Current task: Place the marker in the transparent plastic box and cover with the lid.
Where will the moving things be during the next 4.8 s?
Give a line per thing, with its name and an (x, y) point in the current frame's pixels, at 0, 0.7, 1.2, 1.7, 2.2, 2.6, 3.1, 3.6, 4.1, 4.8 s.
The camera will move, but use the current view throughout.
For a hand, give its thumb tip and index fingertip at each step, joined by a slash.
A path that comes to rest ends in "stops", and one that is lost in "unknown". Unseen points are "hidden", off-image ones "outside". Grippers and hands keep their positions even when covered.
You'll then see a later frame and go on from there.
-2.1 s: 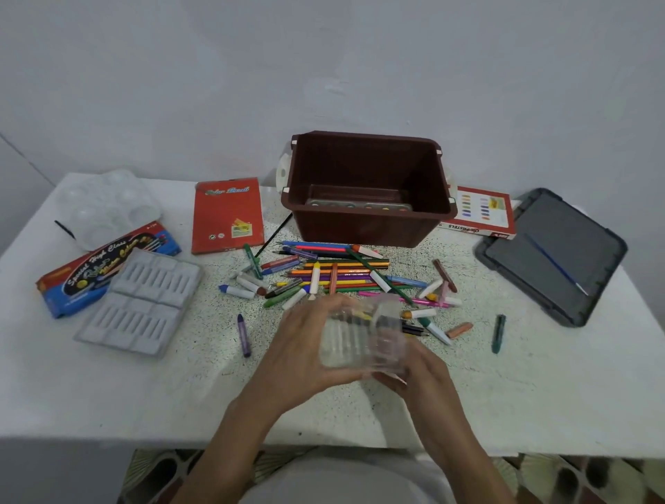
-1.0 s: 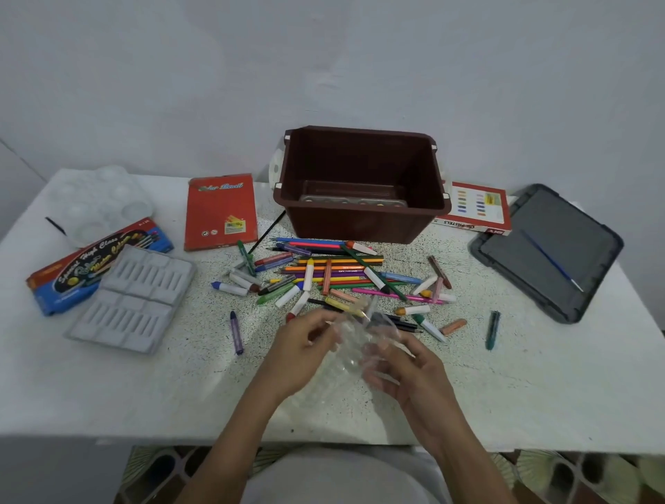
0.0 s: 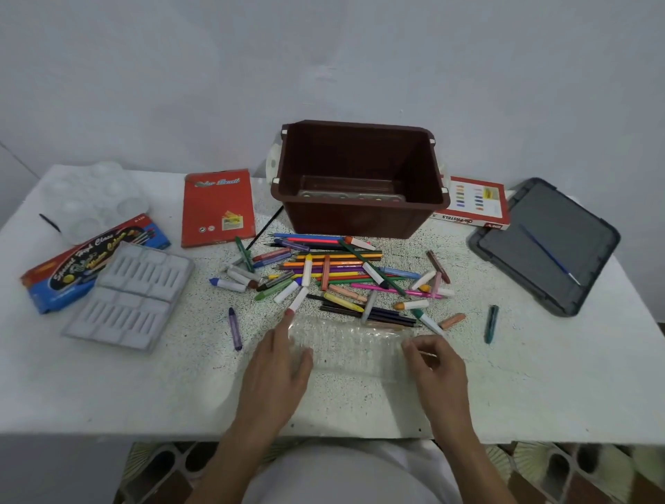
dark green-tipped white marker: (428, 322) (428, 322) (425, 317) (424, 336) (410, 354) (411, 354) (412, 357) stops
amber-tipped white marker: (439, 290) (439, 290) (439, 290) (439, 290) (439, 290) (439, 290) (439, 290) (439, 290) (438, 290) (425, 331)
left hand: (309, 347)/(292, 309) (334, 367)/(327, 338) (334, 369)/(327, 335) (334, 371)/(328, 333) (336, 369)/(326, 332) (336, 368)/(327, 329) (340, 374)/(331, 332) (343, 374)/(330, 328) stops
right hand: (406, 343)/(406, 346) (403, 356)/(398, 330) (433, 321)/(427, 303) (416, 339)/(416, 322) (407, 341)/(408, 324) (408, 356)/(408, 338) (410, 356)/(407, 335) (442, 323)/(434, 310) (438, 297)/(433, 279) (420, 329)/(417, 309)

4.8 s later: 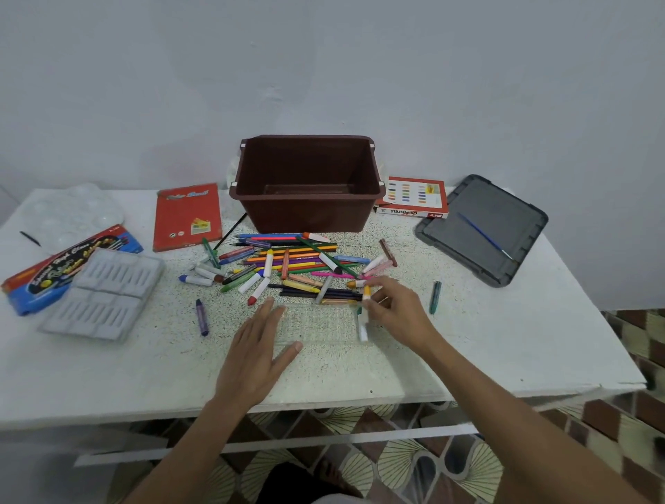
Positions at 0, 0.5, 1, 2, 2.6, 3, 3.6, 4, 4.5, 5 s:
amber-tipped white marker: (366, 299) (354, 324) (350, 327) stops
ochre-tipped white marker: (356, 284) (356, 284) (356, 284) (350, 296) (344, 325) stops
all-white marker: (373, 264) (373, 264) (373, 264) (373, 264) (373, 264) (373, 264) (373, 264) (366, 269) (340, 289) (337, 325)
right hand: (366, 301)/(362, 284) (356, 315)/(353, 300) (369, 287)/(363, 279) (348, 299)/(347, 283) (342, 317)/(347, 306) (340, 321)/(345, 315) (375, 252)/(375, 256) (371, 254)/(371, 256) (344, 281)/(340, 275) (339, 310)/(337, 305)

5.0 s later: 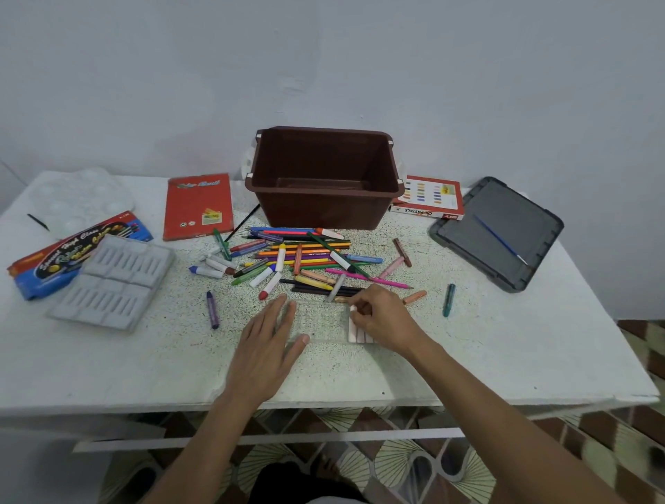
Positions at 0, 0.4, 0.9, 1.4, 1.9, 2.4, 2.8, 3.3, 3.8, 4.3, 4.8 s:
black-tipped white marker: (342, 261) (342, 261) (342, 261) (338, 257) (342, 297) (343, 324) stops
red-tipped white marker: (270, 286) (270, 286) (270, 286) (270, 286) (270, 286) (270, 286) (270, 286) (270, 286) (270, 286) (272, 283) (323, 317)
left hand: (304, 336)/(291, 301) (304, 336)/(291, 301) (304, 335)/(291, 302) (295, 331)/(287, 301) (297, 331)/(288, 301) (297, 332)/(288, 303) (297, 332)/(288, 302) (296, 332)/(287, 301) (274, 314)/(268, 294) (265, 292)/(266, 284) (317, 311)/(320, 299)
right hand: (353, 309)/(350, 304) (352, 319)/(352, 312) (354, 287)/(351, 284) (351, 260)/(354, 257) (354, 289)/(355, 282) (344, 304)/(334, 303) (345, 313)/(337, 308) (348, 319)/(345, 302) (347, 342)/(349, 320) stops

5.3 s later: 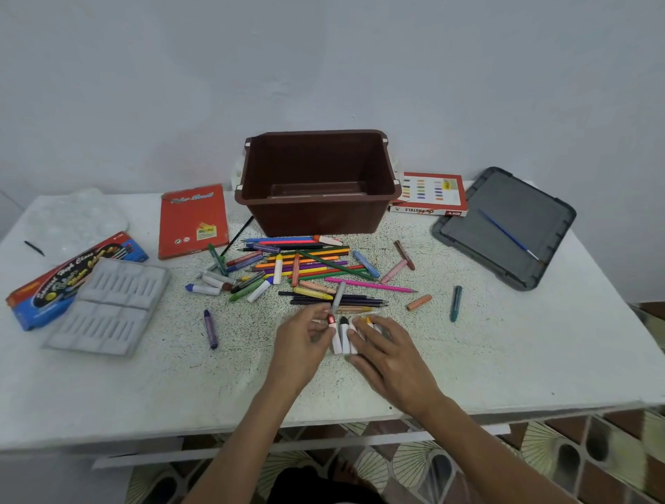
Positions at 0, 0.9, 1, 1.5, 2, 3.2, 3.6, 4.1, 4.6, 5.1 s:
indigo-tipped white marker: (261, 289) (261, 289) (262, 287) (266, 296) (269, 306) (329, 335) stops
yellow-tipped white marker: (277, 269) (277, 269) (277, 269) (277, 269) (277, 269) (277, 269) (277, 269) (283, 263) (315, 314) (319, 335)
left hand: (333, 328)/(334, 306) (270, 305)/(272, 298) (258, 302)/(259, 296) (258, 305)/(260, 294) (265, 312)/(265, 301) (325, 339)/(323, 321) (278, 280)/(276, 276) (278, 265)/(274, 251) (310, 317)/(309, 301) (316, 332)/(318, 302)

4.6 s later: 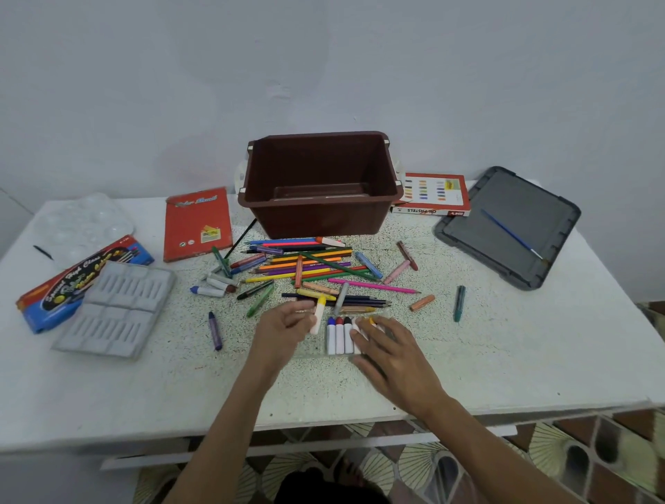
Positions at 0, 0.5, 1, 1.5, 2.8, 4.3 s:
yellow-tipped white marker: (318, 315) (323, 336) stops
blue-tipped white marker: (208, 291) (208, 291) (208, 291) (207, 291) (312, 328) (314, 335)
left hand: (313, 318)/(313, 302) (320, 333)/(321, 303) (321, 337)/(321, 321) (210, 291)/(200, 290) (314, 327)/(311, 308) (224, 298)/(223, 291)

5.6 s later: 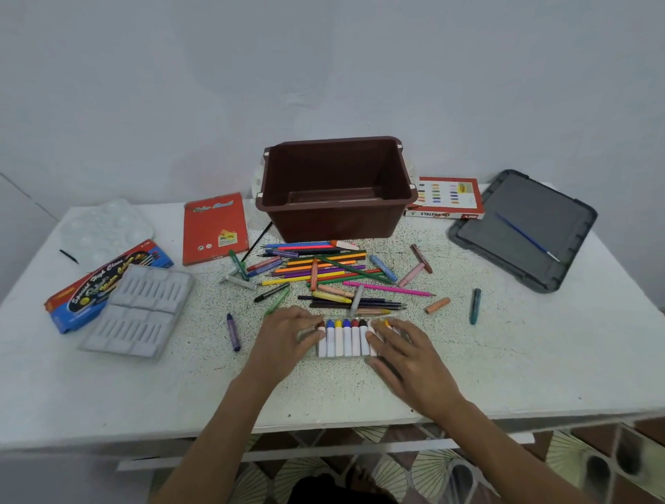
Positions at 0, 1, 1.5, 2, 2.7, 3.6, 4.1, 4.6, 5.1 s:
orange-tipped white marker: (345, 244) (345, 244) (348, 248) (315, 268) (313, 336) stops
light green-tipped white marker: (235, 272) (235, 272) (235, 272) (235, 272) (235, 272) (235, 272) (235, 272) (229, 261) (284, 287)
left hand: (322, 330)/(321, 313) (331, 262)/(335, 247) (332, 249)/(343, 238) (308, 264)/(302, 255) (310, 324)/(312, 314) (310, 336)/(312, 327) (218, 263)/(218, 259) (227, 268)/(226, 255) (296, 286)/(285, 273)

